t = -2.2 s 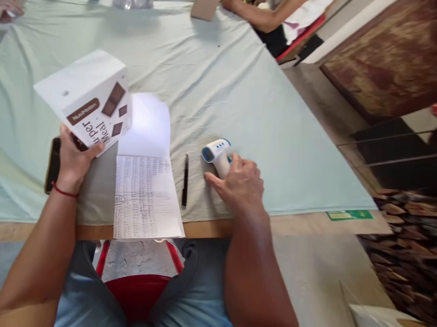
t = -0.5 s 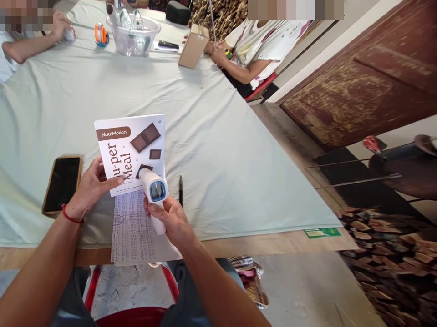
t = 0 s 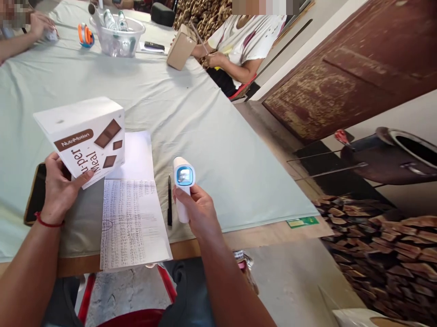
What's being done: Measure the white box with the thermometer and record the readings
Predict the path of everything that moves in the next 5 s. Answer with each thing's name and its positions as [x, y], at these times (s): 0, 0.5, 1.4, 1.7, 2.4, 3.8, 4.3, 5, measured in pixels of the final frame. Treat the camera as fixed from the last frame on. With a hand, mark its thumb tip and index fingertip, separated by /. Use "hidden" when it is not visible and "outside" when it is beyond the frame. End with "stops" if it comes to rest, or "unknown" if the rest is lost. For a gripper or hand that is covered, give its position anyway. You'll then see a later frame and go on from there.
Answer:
white Super Meal box: [101, 150] [88, 143] stops
white and blue infrared thermometer: [183, 183] [198, 183] [200, 187] stops
black pen: [169, 201] [169, 201] [203, 208] [182, 209] [173, 207] [175, 207] stops
right hand: [174, 189]/[174, 189] [193, 189]/[200, 181] [181, 189]/[170, 189] [159, 202]/[156, 199] stops

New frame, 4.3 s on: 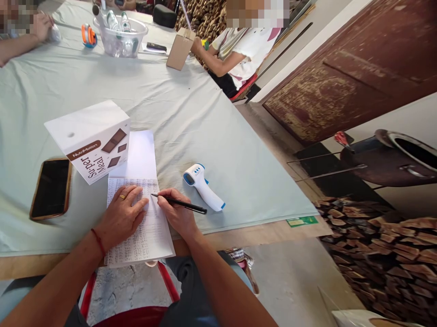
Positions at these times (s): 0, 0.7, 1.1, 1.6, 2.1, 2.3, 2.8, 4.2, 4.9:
white Super Meal box: [93, 141] [93, 141] [93, 141] [93, 141] [91, 141] [73, 133] [120, 157] [86, 141] [86, 141]
white and blue infrared thermometer: [201, 185] [201, 185] [201, 185] [201, 185] [198, 181] [185, 175] [153, 194] [194, 179] [202, 186]
black pen: [180, 203] [179, 203] [180, 203] [169, 204] [163, 201] [163, 201] [163, 201] [163, 201] [169, 195]
left hand: [143, 209]/[148, 202] [143, 208]/[148, 202] [143, 208]/[148, 202] [110, 190]/[97, 178] [99, 170]/[76, 156] [92, 165]/[71, 157] [113, 174]/[104, 167] [90, 170]/[50, 145] [142, 212]/[146, 199]
right hand: [160, 197]/[158, 199] [160, 197]/[158, 200] [160, 197]/[159, 199] [172, 194]/[160, 186] [193, 184]/[200, 176] [178, 183]/[179, 177] [146, 200]/[146, 208] [186, 182]/[188, 180] [167, 190]/[163, 179]

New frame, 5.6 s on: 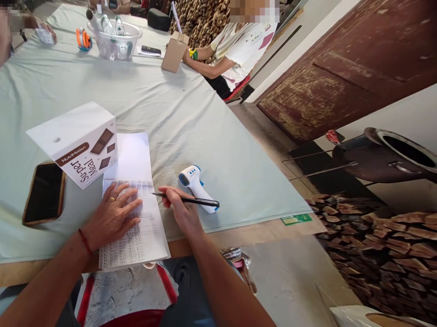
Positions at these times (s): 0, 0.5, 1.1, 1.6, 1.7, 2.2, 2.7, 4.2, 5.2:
black pen: [186, 199] [179, 199] [177, 198] [177, 198] [178, 198] [179, 198] [179, 198] [179, 197] [165, 198]
right hand: [166, 190]/[158, 193] [157, 196]/[156, 199] [156, 197]/[154, 199] [157, 196]/[155, 198] [157, 196]/[155, 199] [158, 196]/[156, 199] [158, 196]/[156, 199] [160, 196]/[157, 198] [191, 188]/[198, 176]

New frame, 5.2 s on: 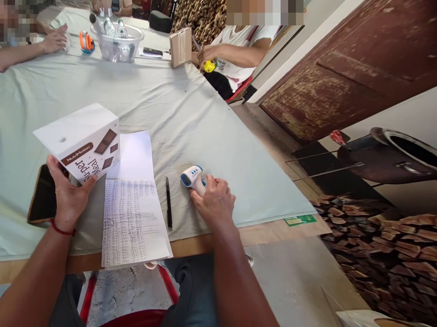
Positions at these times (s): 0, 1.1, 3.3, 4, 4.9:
white Super Meal box: hidden [112, 164] [92, 147] stops
white and blue infrared thermometer: [196, 183] [143, 197] [198, 187] stops
right hand: [193, 188]/[200, 176] [136, 207]/[139, 211] [173, 190]/[165, 178] [152, 200]/[152, 198] [148, 200]/[148, 205]

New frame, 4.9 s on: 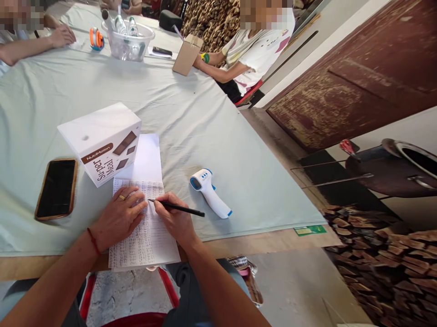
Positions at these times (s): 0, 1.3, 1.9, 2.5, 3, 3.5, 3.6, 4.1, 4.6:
black pen: [177, 207] [179, 207] [180, 207] [200, 210] [182, 206] [181, 206] [181, 205] [182, 206] [174, 202]
left hand: [144, 211]/[148, 207] [144, 212]/[149, 205] [143, 212]/[148, 205] [143, 212]/[149, 207] [143, 212]/[149, 206] [144, 212]/[149, 206] [143, 211]/[148, 206] [142, 210]/[150, 206] [110, 176]/[79, 152]
right hand: [156, 201]/[157, 206] [160, 201]/[158, 204] [161, 202]/[158, 206] [177, 196]/[173, 197] [162, 201]/[159, 204] [162, 202]/[160, 205] [162, 201]/[160, 204] [162, 201]/[161, 204] [185, 195]/[171, 185]

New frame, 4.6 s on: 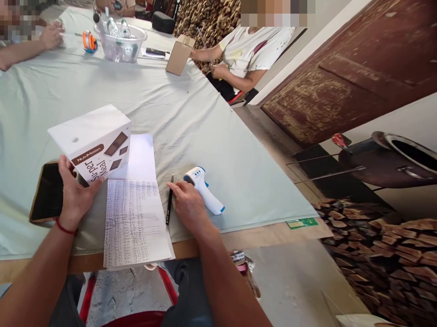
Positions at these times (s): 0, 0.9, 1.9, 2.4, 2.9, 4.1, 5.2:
white Super Meal box: [94, 144] [122, 161] [110, 153] [79, 139] [86, 140] stops
white and blue infrared thermometer: [203, 188] [152, 196] [170, 187] [202, 182] [198, 184] [200, 190] [200, 190]
black pen: [169, 201] [170, 201] [170, 201] [170, 201] [170, 201] [180, 206] [178, 205]
left hand: [104, 178]/[73, 155] [118, 183]/[103, 173] [114, 181]/[94, 169] [94, 172]/[70, 156] [96, 174]/[62, 154] [136, 212]/[145, 204] [138, 215]/[145, 206]
right hand: [179, 194]/[166, 184] [146, 206]/[148, 212] [160, 197]/[162, 192] [192, 182]/[191, 188] [185, 189]/[188, 179] [158, 201]/[156, 203] [158, 200]/[155, 204]

